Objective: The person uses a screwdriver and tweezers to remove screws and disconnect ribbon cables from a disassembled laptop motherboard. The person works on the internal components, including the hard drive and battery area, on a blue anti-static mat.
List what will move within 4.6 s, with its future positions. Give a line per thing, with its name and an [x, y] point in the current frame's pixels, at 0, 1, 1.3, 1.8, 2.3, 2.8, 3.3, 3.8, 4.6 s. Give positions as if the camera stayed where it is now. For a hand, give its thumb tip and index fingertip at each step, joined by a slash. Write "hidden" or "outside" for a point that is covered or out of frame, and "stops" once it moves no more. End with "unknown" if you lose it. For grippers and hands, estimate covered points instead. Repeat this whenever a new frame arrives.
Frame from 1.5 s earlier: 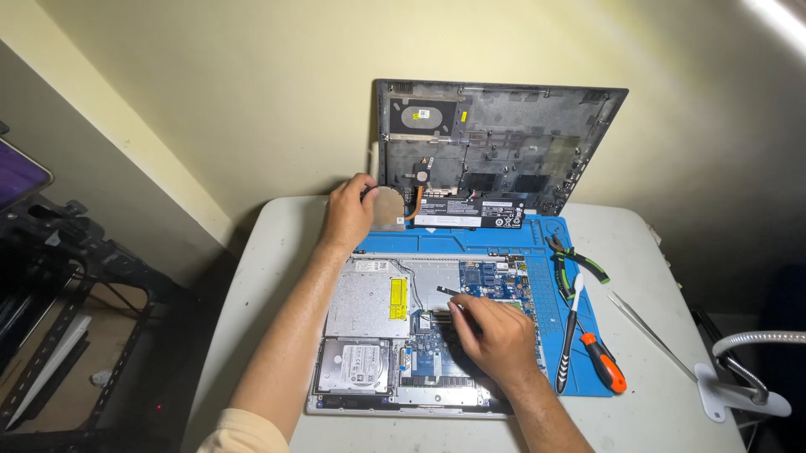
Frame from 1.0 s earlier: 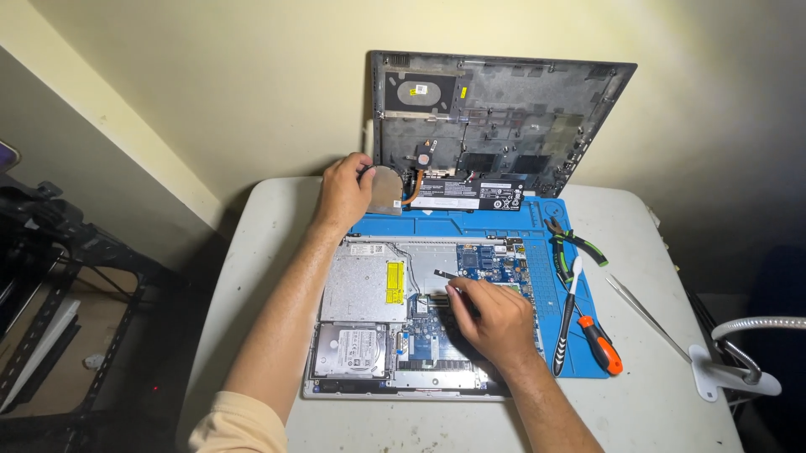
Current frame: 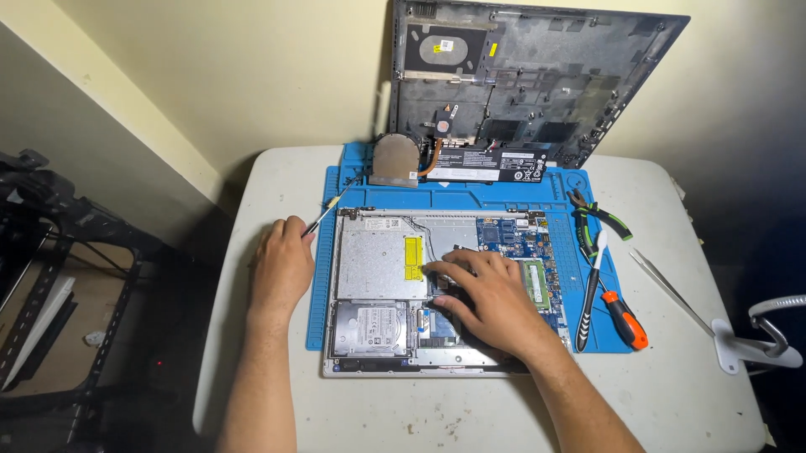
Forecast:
precision screwdriver with blue cap: [322, 215] [346, 236] [428, 223] [429, 223] [432, 226] [450, 229] [452, 230] [461, 230] [455, 226]
left hand: [307, 233]/[306, 237] [317, 204]/[319, 196] [429, 206]/[432, 212] [429, 209]/[432, 214] [435, 210]/[437, 215] [449, 216]/[467, 220] [465, 227]/[464, 214] [469, 222]/[483, 215] [474, 219]/[465, 210]
right hand: [437, 300]/[432, 269] [457, 268]/[459, 240] [458, 273]/[460, 242] [463, 265]/[462, 241] [462, 265]/[462, 242] [462, 265]/[462, 242] [461, 265]/[461, 242] [462, 266]/[462, 243] [458, 259]/[454, 252]

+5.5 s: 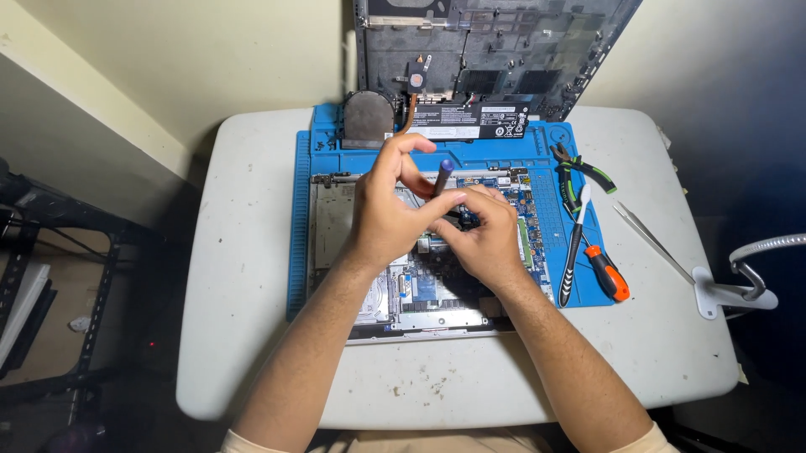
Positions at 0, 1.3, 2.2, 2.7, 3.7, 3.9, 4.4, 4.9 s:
precision screwdriver with blue cap: [438, 189] [405, 198] [359, 180] [379, 188] [339, 171] stops
small wireless card with white label: [423, 244] [423, 244] [423, 244] [423, 244] [419, 241] [417, 241] [420, 237] [444, 160]
left hand: [462, 194]/[432, 151] [438, 199]/[399, 201] [327, 161]/[348, 170] [373, 175]/[375, 186] [312, 153]/[325, 167] [316, 153]/[330, 167] [315, 154]/[330, 167] [306, 154]/[322, 167]
right hand: [427, 218]/[437, 210] [451, 210]/[444, 199] [449, 213]/[451, 211] [445, 215]/[446, 210] [417, 247]/[418, 233] [415, 240]/[419, 235] [412, 232]/[421, 232] [453, 157]/[444, 149]

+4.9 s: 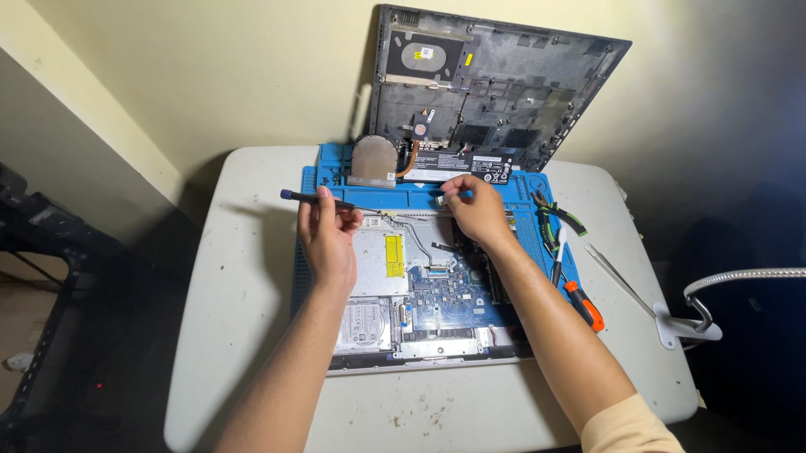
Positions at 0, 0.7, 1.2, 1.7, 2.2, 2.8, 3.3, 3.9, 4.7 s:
precision screwdriver with blue cap: [350, 206] [352, 207] [366, 213] [368, 216] [367, 215] [367, 216] [364, 218] [366, 217] [349, 210]
small wireless card with white label: [441, 200] [420, 202] stops
left hand: [323, 188]/[335, 200] [325, 191]/[337, 201] [349, 196]/[355, 202] [352, 197]/[356, 202] [348, 197]/[355, 202] [349, 197]/[357, 203] [345, 199]/[354, 204] [344, 198]/[355, 203] [326, 190]/[341, 201]
right hand: [448, 198]/[441, 190] [440, 197]/[446, 190] [453, 277]/[457, 272] [444, 276]/[444, 272] [446, 268]/[448, 261] [440, 263]/[442, 260] [435, 283]/[437, 262] [434, 279]/[438, 269] [437, 272]/[435, 251]

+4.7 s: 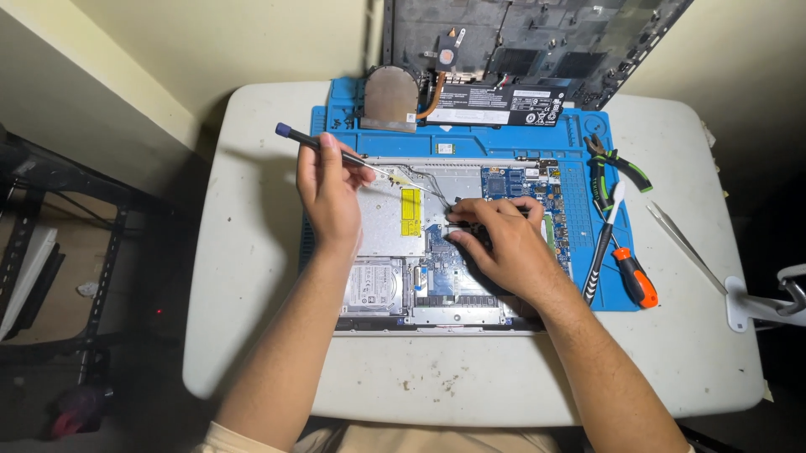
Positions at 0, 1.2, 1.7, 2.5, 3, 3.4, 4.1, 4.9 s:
precision screwdriver with blue cap: [354, 160] [327, 155] [331, 156] [338, 157] [341, 158] [340, 157] [344, 158] [346, 158]
green RAM stick: hidden [541, 240] [541, 240] [541, 240] [541, 240] [541, 240] [541, 240] [562, 225]
left hand: [325, 136]/[344, 149] [286, 135]/[304, 148] [289, 132]/[309, 146] [297, 131]/[317, 147] [304, 131]/[321, 147] [303, 131]/[322, 147] [308, 129]/[326, 145] [316, 131]/[333, 145]
right hand: [456, 234]/[455, 210] [575, 197]/[570, 187] [544, 212]/[547, 207] [543, 206]/[543, 202] [542, 287]/[552, 268] [536, 293]/[547, 270] [550, 278]/[568, 268] [575, 223]/[589, 210]

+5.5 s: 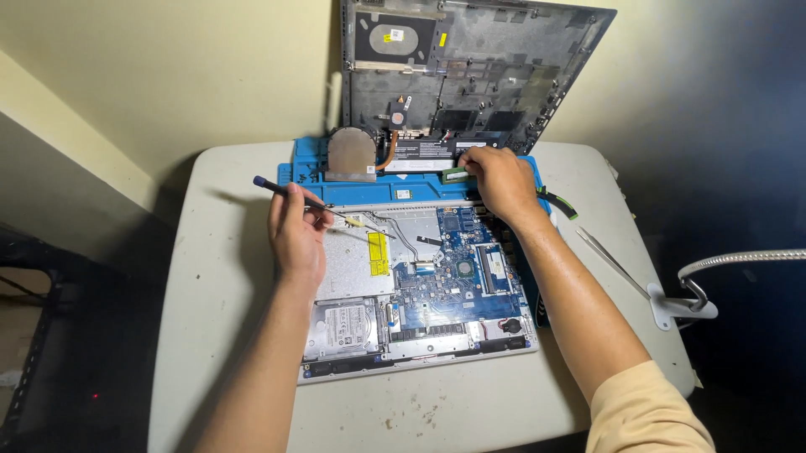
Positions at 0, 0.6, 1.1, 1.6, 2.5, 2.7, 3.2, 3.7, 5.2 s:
precision screwdriver with blue cap: [315, 205] [315, 205] [318, 208] [323, 211] [327, 212] [327, 216] [381, 252] [391, 252] [396, 260]
left hand: [291, 184]/[305, 195] [292, 183]/[307, 193] [293, 184]/[307, 197] [292, 184]/[307, 197] [297, 186]/[312, 200] [301, 185]/[316, 201] [387, 241]/[390, 252] [403, 252]/[408, 255] [433, 283]/[428, 252]
right hand: [467, 166]/[466, 168] [476, 207]/[483, 195] [512, 227]/[498, 216] [487, 249]/[469, 238] [483, 245]/[473, 240] [485, 237]/[474, 234] [468, 248]/[464, 246] [467, 248]/[465, 246] [427, 283]/[427, 271]

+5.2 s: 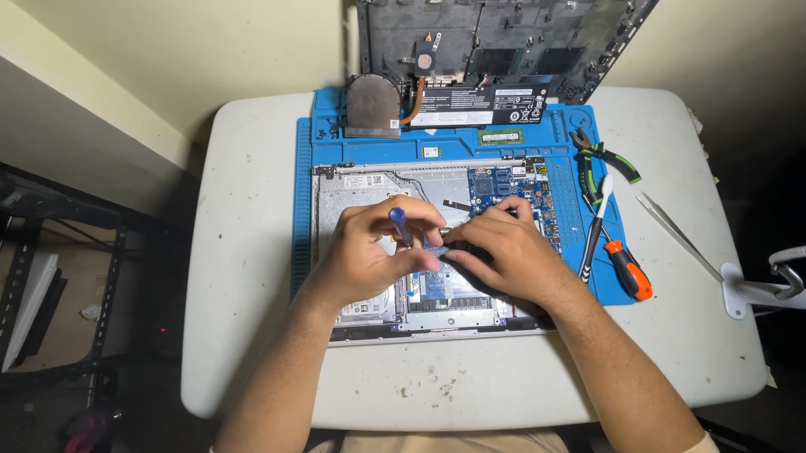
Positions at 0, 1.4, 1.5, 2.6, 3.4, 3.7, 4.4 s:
left hand: [444, 261]/[443, 224] [384, 210]/[389, 193] [386, 213]/[392, 197] [450, 250]/[486, 240] [433, 247]/[449, 227] [443, 252]/[449, 210] [424, 247]/[435, 213]
right hand: [448, 254]/[449, 241] [516, 211]/[522, 210] [514, 211]/[522, 211] [505, 216]/[513, 215] [497, 212]/[507, 214] stops

